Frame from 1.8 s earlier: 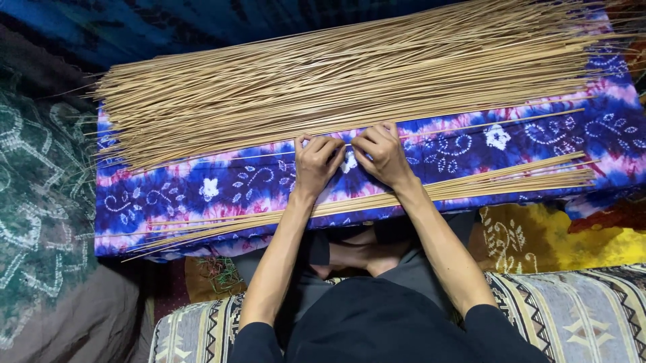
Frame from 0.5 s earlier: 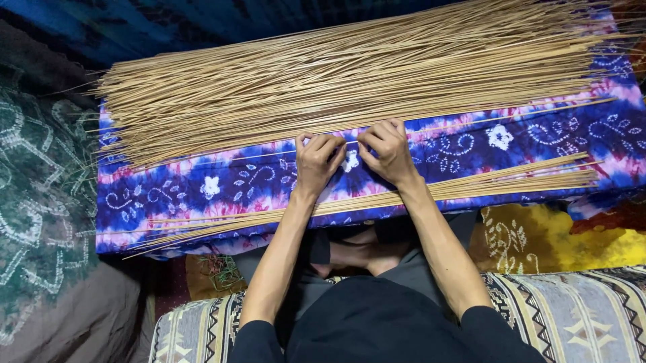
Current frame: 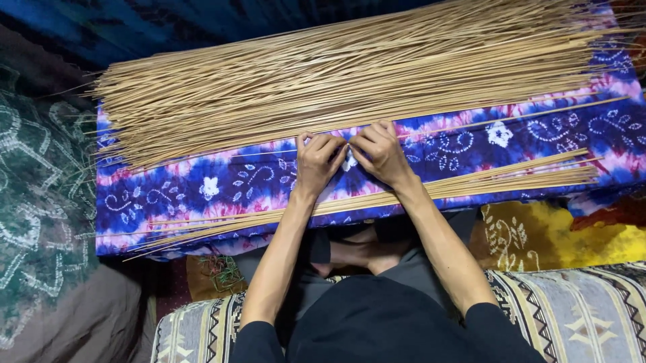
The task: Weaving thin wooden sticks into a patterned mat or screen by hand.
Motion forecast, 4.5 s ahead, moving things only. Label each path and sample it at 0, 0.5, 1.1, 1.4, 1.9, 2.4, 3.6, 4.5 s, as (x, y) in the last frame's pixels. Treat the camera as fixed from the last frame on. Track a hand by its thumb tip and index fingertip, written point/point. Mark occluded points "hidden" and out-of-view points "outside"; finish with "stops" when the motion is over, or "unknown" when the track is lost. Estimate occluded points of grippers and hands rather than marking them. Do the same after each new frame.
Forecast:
long thin wooden stick: (424, 133) (434, 131) (440, 132) (444, 131) (444, 132) (446, 131) (452, 126) (461, 126)

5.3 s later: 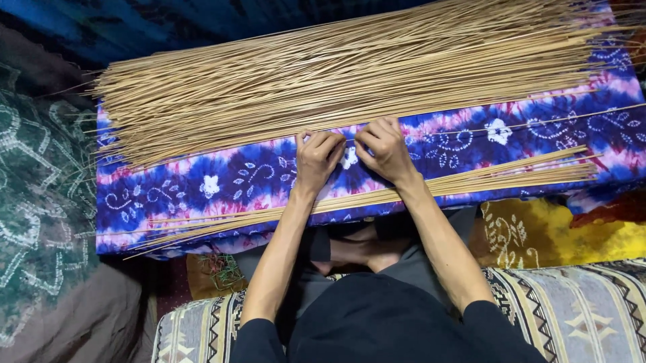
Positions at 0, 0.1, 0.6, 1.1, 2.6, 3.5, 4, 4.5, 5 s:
long thin wooden stick: (469, 130) (473, 139) (475, 152) (483, 165) (492, 176) (499, 161) (497, 131) (488, 122) (484, 126)
right hand: (355, 140)/(358, 141) (353, 142)/(358, 144) (357, 140)/(360, 142) (357, 139)/(361, 143) (349, 138)/(352, 141) (343, 139)/(343, 141) stops

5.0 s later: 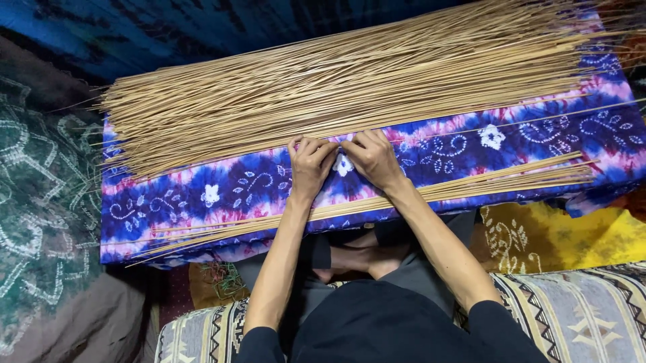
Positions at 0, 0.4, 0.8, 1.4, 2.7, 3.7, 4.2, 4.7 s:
long thin wooden stick: (476, 129) (471, 127) (470, 120) (460, 125) (452, 131) (444, 133) stops

